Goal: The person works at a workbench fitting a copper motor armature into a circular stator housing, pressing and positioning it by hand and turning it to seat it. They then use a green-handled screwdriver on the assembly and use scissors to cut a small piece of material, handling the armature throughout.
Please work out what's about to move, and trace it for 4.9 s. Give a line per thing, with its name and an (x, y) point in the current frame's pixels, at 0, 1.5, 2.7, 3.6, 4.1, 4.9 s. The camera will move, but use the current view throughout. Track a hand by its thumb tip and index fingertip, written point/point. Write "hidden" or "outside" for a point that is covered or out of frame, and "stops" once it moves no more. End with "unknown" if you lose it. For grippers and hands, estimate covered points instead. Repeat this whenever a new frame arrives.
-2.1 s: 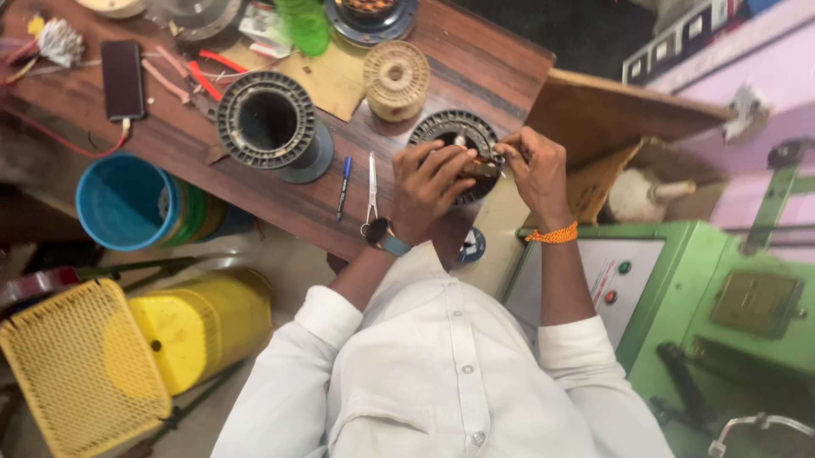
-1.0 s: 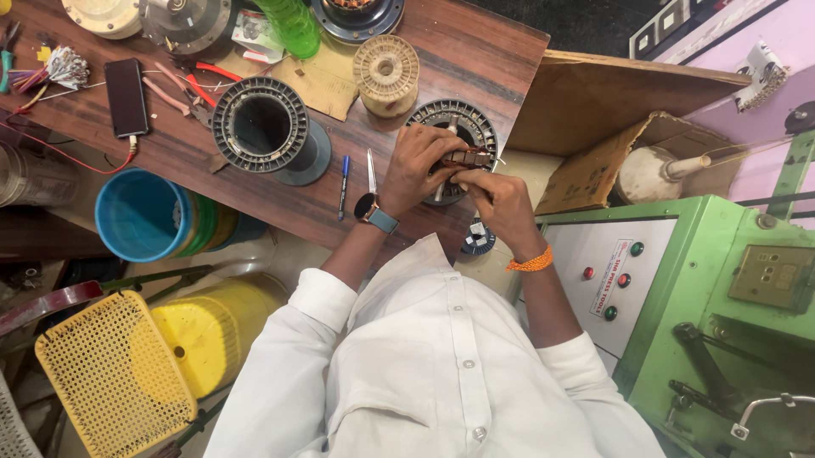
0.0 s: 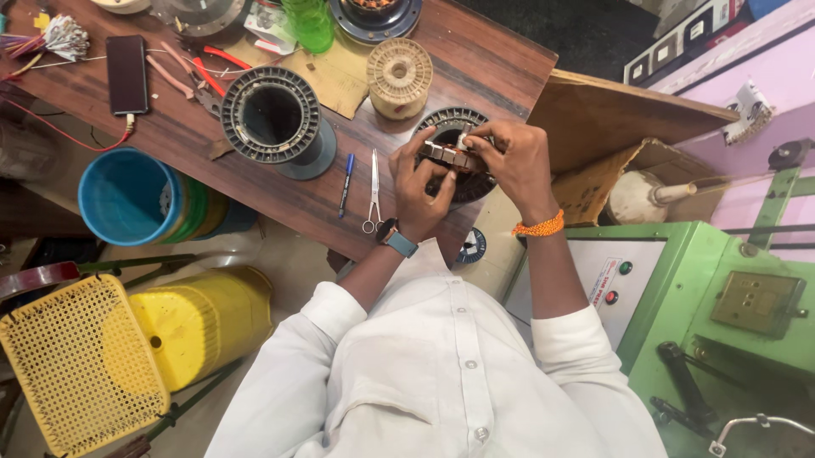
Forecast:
left hand: (452, 174)/(445, 175) (470, 183)/(476, 155) (455, 177)/(447, 179) (463, 185)/(476, 160) (465, 195)/(459, 190) (450, 181)/(445, 182)
right hand: (468, 136)/(472, 130) (477, 183)/(479, 177) (471, 136)/(475, 134) (473, 188)/(475, 185) (473, 216)/(476, 211) (464, 148)/(469, 141)

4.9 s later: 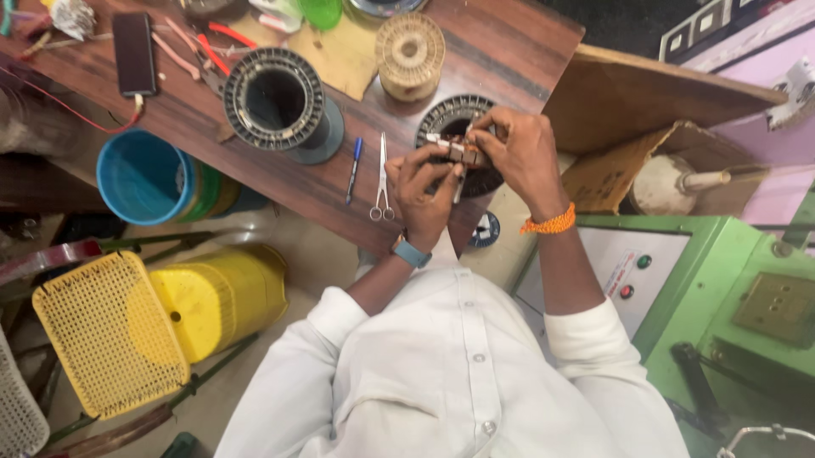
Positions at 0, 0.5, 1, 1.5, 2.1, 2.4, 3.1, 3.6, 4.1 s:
copper-wound motor armature with steel shaft: (460, 153) (462, 154) (446, 173) (449, 173) (449, 170) (457, 172) (467, 159) (467, 158) (460, 156)
left hand: (459, 170)/(453, 171) (456, 174)/(448, 151) (447, 196)/(452, 160) (453, 211)/(448, 178) (459, 199)/(455, 170) (453, 198)/(455, 168) (474, 181)/(473, 150) (475, 190)/(476, 183) (461, 176)/(452, 176)
right hand: (474, 136)/(481, 128) (496, 141)/(495, 143) (478, 158)/(471, 158) (479, 166)/(472, 171) (486, 162)/(477, 167) (508, 161)/(501, 170) (488, 200)/(489, 198) (473, 203)/(473, 199) (474, 144)/(479, 138)

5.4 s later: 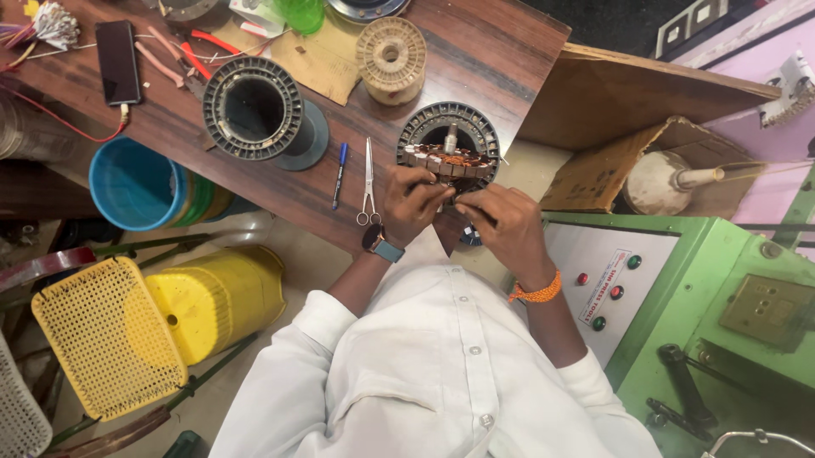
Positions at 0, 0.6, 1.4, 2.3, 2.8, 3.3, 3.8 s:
left hand: (451, 190)/(443, 187) (445, 181)/(437, 182) (448, 182)/(456, 159) (458, 205)/(457, 180) (449, 185)/(439, 183) (443, 173)/(434, 172) (451, 191)/(437, 162)
right hand: (462, 207)/(465, 201) (469, 139)/(471, 131) (470, 189)/(469, 177) (462, 195)/(460, 188) (461, 207)/(463, 199) (454, 145)/(459, 139) (472, 144)/(473, 144)

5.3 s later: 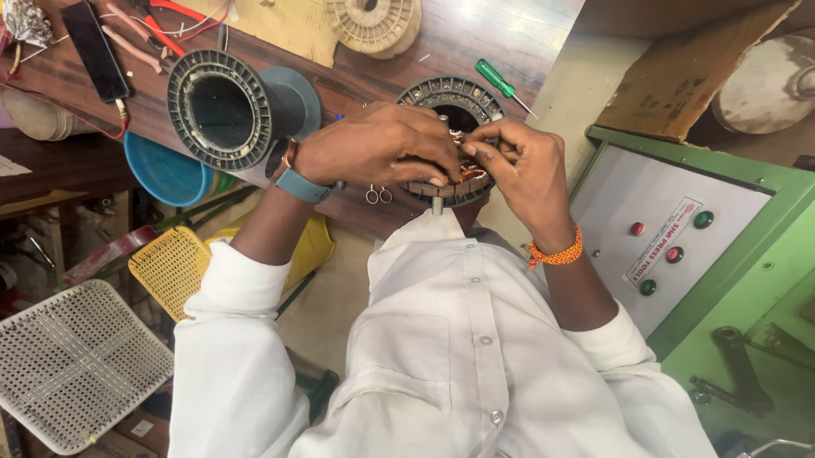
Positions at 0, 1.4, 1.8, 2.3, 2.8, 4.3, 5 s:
copper-wound motor armature with steel shaft: (441, 172) (445, 161) (450, 153) (441, 157) (451, 154) (441, 160) (455, 161)
left hand: (441, 188)/(456, 176) (444, 185)/(453, 150) (461, 194)/(469, 193) (449, 172)/(439, 175) (452, 181)/(443, 158) (451, 173)/(437, 178) (462, 172)/(471, 154)
right hand: (474, 145)/(475, 139) (475, 183)/(478, 177) (477, 191)/(482, 184) (451, 155)/(464, 150) (486, 119)/(495, 113) (460, 167)/(467, 162) (525, 146)/(527, 141)

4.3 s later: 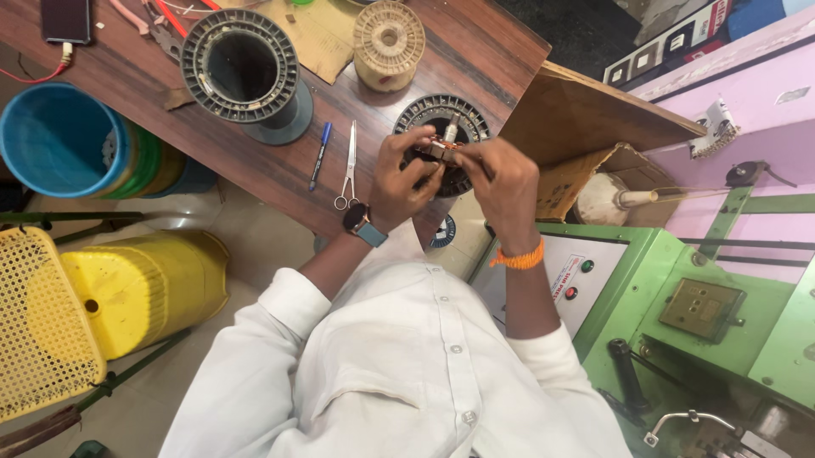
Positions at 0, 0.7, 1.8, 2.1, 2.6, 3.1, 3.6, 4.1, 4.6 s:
left hand: (442, 169)/(433, 168) (449, 172)/(469, 149) (440, 173)/(429, 174) (437, 169)/(430, 166) (432, 160)/(462, 150) (439, 204)/(457, 180) (439, 173)/(429, 172) (440, 168)/(432, 160) (446, 175)/(460, 148)
right hand: (461, 156)/(468, 152) (499, 160)/(500, 158) (458, 182)/(465, 178) (451, 134)/(457, 132) (503, 161)/(506, 160) (454, 193)/(455, 188) (457, 183)/(466, 177) (466, 132)/(468, 126) (472, 167)/(479, 161)

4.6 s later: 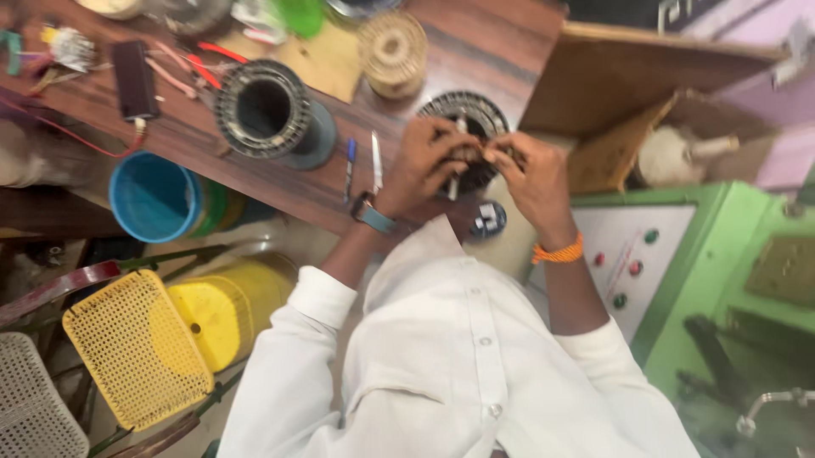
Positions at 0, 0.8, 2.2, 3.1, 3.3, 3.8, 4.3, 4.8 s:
left hand: (463, 169)/(471, 140) (459, 165)/(470, 137) (468, 165)/(457, 117) (465, 172)/(471, 138) (456, 174)/(467, 140) (477, 197)/(477, 180) (463, 164)/(451, 165) (463, 162)/(466, 134)
right hand: (490, 156)/(496, 148) (482, 175)/(480, 167) (488, 119)/(491, 111) (498, 161)/(502, 154) (480, 171)/(484, 165) (482, 206)/(479, 201) (470, 139)/(478, 135) (498, 114)/(500, 109)

